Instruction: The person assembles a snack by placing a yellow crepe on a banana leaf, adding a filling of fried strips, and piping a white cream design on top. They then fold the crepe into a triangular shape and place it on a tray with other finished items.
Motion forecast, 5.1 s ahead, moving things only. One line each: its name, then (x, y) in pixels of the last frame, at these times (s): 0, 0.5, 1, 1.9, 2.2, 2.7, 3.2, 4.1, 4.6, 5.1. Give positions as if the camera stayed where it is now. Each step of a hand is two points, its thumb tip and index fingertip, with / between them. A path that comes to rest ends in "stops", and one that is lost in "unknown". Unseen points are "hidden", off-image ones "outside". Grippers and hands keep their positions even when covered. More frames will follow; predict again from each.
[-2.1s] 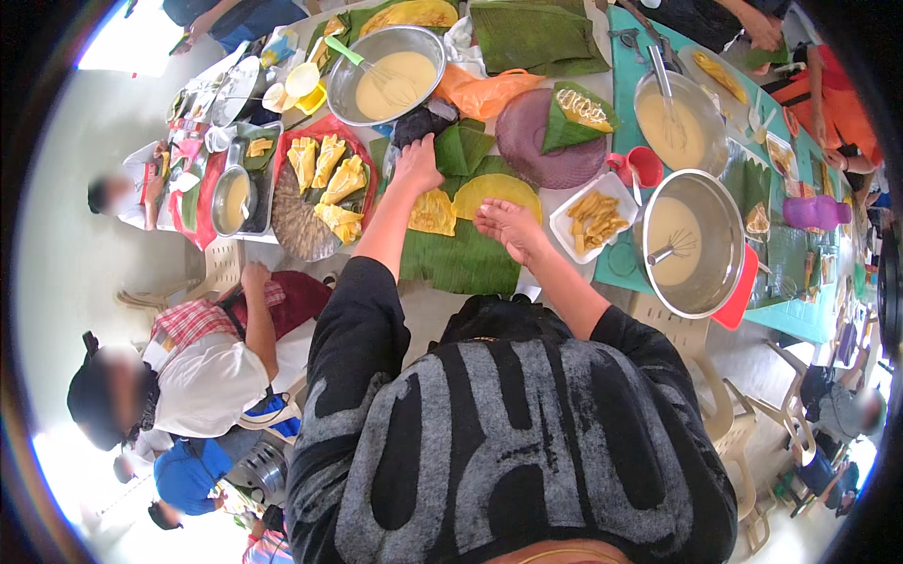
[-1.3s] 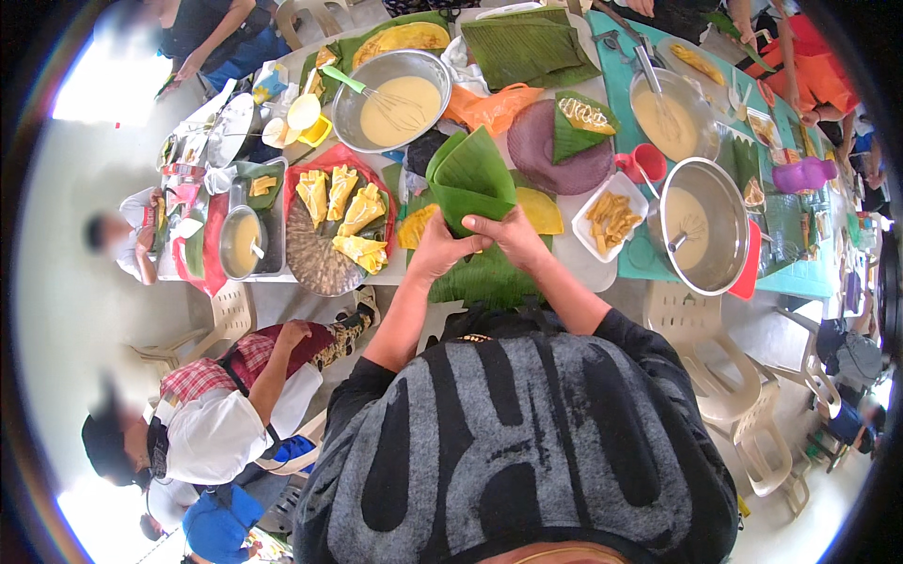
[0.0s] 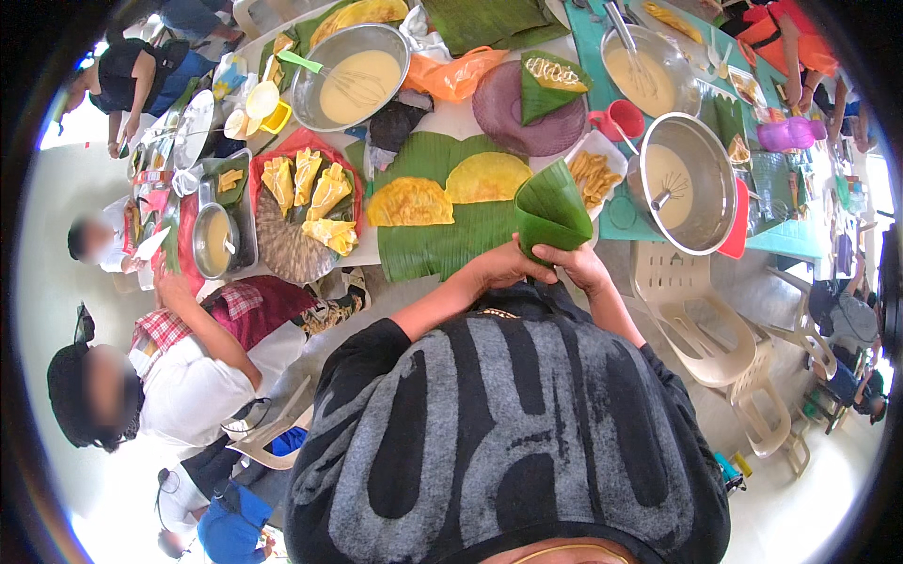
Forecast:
empty banana leaf cone: (552, 211) (494, 203) (417, 116) (444, 102) stops
left hand: (555, 278)/(564, 252) (484, 240)/(478, 210) (432, 143)/(425, 130) (442, 158)/(423, 159) (457, 178)/(442, 168) (458, 180)/(451, 177) (424, 212)/(419, 209) (449, 170)/(443, 169) (445, 171)/(448, 166) (442, 175)/(442, 167)
right hand: (537, 249)/(528, 226) (495, 237)/(488, 219) (451, 146)/(461, 134) (520, 199)/(531, 175) (513, 197)/(524, 163) (524, 182)/(527, 158) (487, 208)/(487, 210) (517, 177)/(514, 169) (508, 268)/(523, 283) (522, 257)/(525, 274)

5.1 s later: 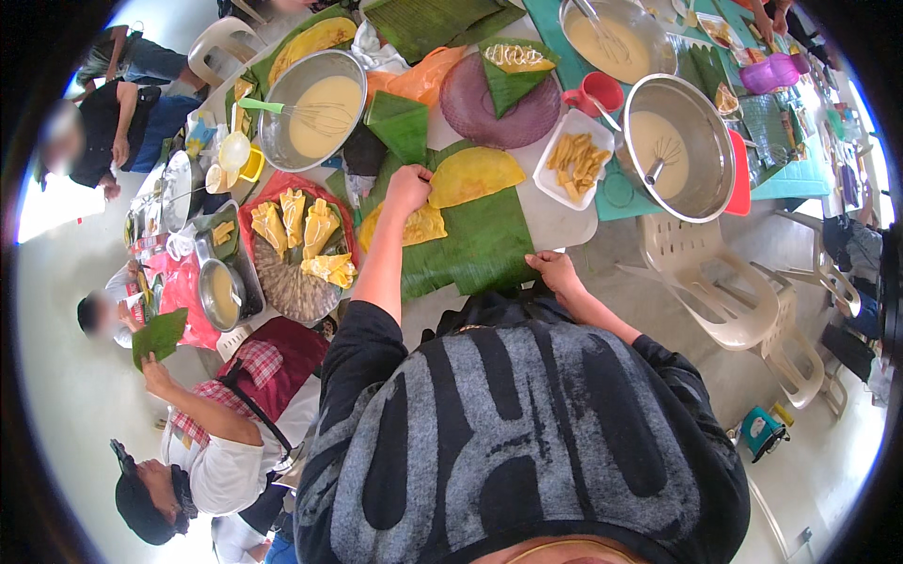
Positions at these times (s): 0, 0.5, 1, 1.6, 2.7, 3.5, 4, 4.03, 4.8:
left hand: (428, 187)/(427, 179) (437, 187)/(429, 178) (440, 182)/(436, 181) (436, 184)/(431, 181) (463, 240)/(455, 229) (491, 259)/(484, 250) (530, 279)/(522, 268) (530, 281)/(522, 271) (458, 277)/(449, 274)
right hand: (525, 254)/(532, 270) (522, 231)/(533, 230) (511, 165)/(509, 157) (510, 165)/(504, 156) (589, 267)/(589, 255) (630, 295)/(631, 286) (640, 303)/(641, 293) (641, 304)/(642, 294) (651, 315)/(654, 306)

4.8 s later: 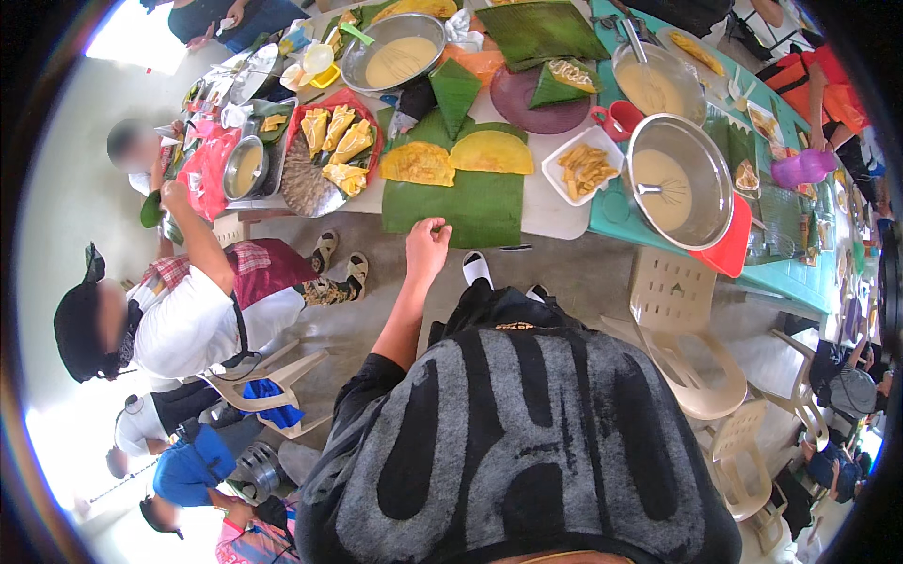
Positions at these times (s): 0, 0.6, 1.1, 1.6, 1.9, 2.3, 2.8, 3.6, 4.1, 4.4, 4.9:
white foam tray of fried strips: (583, 166) (583, 166) (583, 166) (583, 166) (583, 166) (583, 166) (583, 166) (583, 166) (579, 170) (576, 181) (566, 188)
left hand: (448, 227)/(441, 224) (425, 192)/(425, 179) (562, 172)/(563, 168) (569, 163)/(563, 160) (570, 168)/(561, 163) (567, 164)/(559, 159) (575, 170)/(583, 152) (577, 168)/(582, 152) (546, 171)/(542, 159) (540, 195)/(533, 181) (573, 171)/(578, 162)
right hand: (614, 352)/(619, 346) (497, 233)/(499, 217) (575, 235)/(580, 232) (578, 240)/(581, 237) (579, 240)/(582, 236) (580, 238)/(582, 235) (580, 238)/(583, 233) (575, 238)/(579, 235) (575, 214)/(586, 203) (580, 232)/(590, 216) (578, 232)/(586, 209)

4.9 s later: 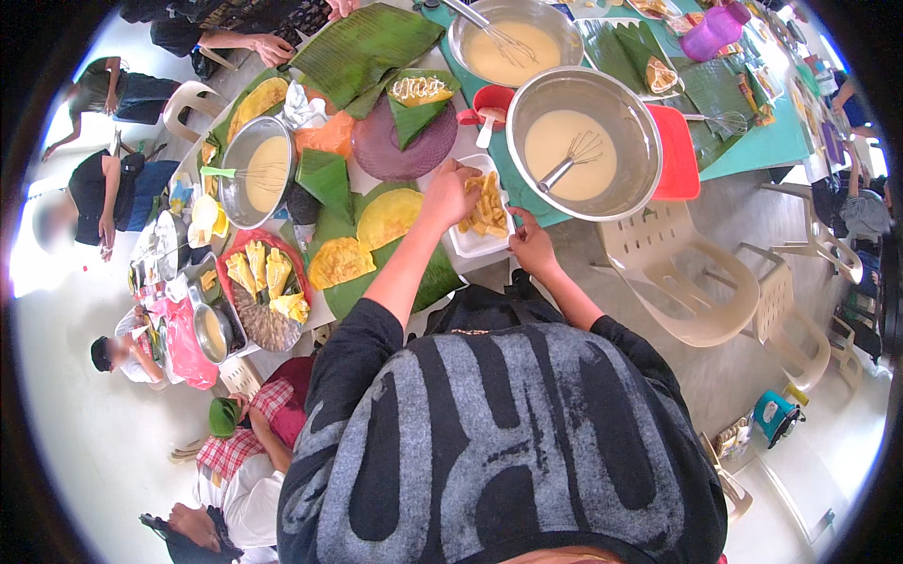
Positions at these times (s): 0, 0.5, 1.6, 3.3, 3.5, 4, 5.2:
short fried strip: hidden hidden hidden hidden (483, 207) (468, 214) (388, 207)
left hand: (476, 188)/(477, 174) (491, 182)/(485, 178) (489, 202)/(497, 186) (481, 218)/(488, 205) (480, 220)/(487, 208) (470, 218)/(469, 215) (388, 208)/(394, 208)

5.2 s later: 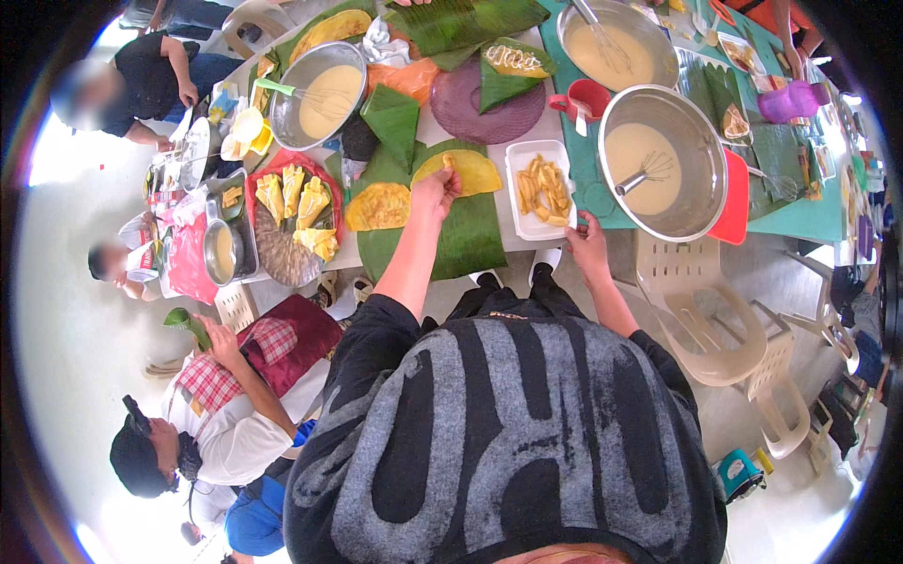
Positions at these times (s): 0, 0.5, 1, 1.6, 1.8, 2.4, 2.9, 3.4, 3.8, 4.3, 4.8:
clump of fried strips: hidden hidden hidden hidden hidden (543, 185) (521, 188) (529, 198) (528, 202) (537, 200) (540, 192)
left hand: (446, 166)/(452, 168) (447, 171)/(444, 177) (531, 218)/(537, 208) (536, 220)/(538, 209) (539, 217)/(537, 209) (543, 208)/(538, 204) (520, 196)/(510, 179) (528, 214)/(520, 192) (522, 196)/(516, 187) (534, 198)/(525, 177) (535, 205)/(531, 178)
right hand: (566, 229)/(578, 212) (566, 228)/(578, 213) (565, 228)/(573, 216) (563, 231)/(573, 215) (564, 231)/(573, 215) (564, 232)/(574, 217) (570, 228)/(587, 212) (550, 202)/(535, 202) (543, 210)/(537, 199) (539, 213)/(539, 198) (556, 194)/(541, 186)

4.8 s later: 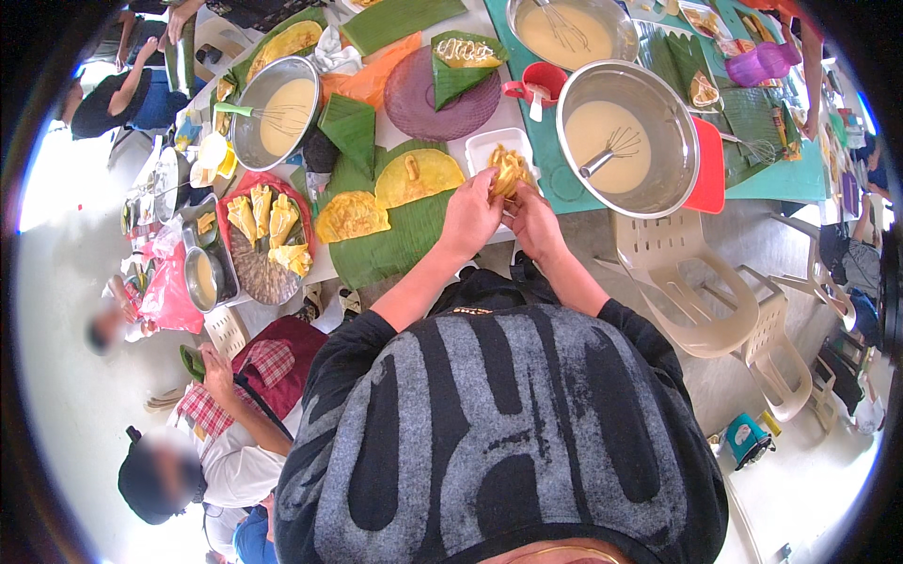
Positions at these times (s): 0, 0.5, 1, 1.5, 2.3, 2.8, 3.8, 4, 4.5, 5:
fried strip: hidden hidden (495, 183) (469, 185) (393, 172) (393, 174) (396, 176) (397, 175) (396, 177) (411, 174)
clump of fried strips: (504, 183) (506, 181) (506, 180) (502, 189) (506, 202) stops
left hand: (500, 197)/(493, 170) (500, 196)/(495, 170) (500, 197)/(490, 174) (474, 189)/(462, 171) (400, 178)/(384, 168) (400, 179)/(385, 169) (396, 176)/(384, 169) (398, 178)/(384, 171) (396, 177)/(384, 169) (412, 192)/(416, 173)
right hand: (520, 183)/(505, 176) (537, 172)/(504, 168) (542, 171)/(495, 168) (549, 173)/(503, 172) (556, 182)/(511, 182) stops

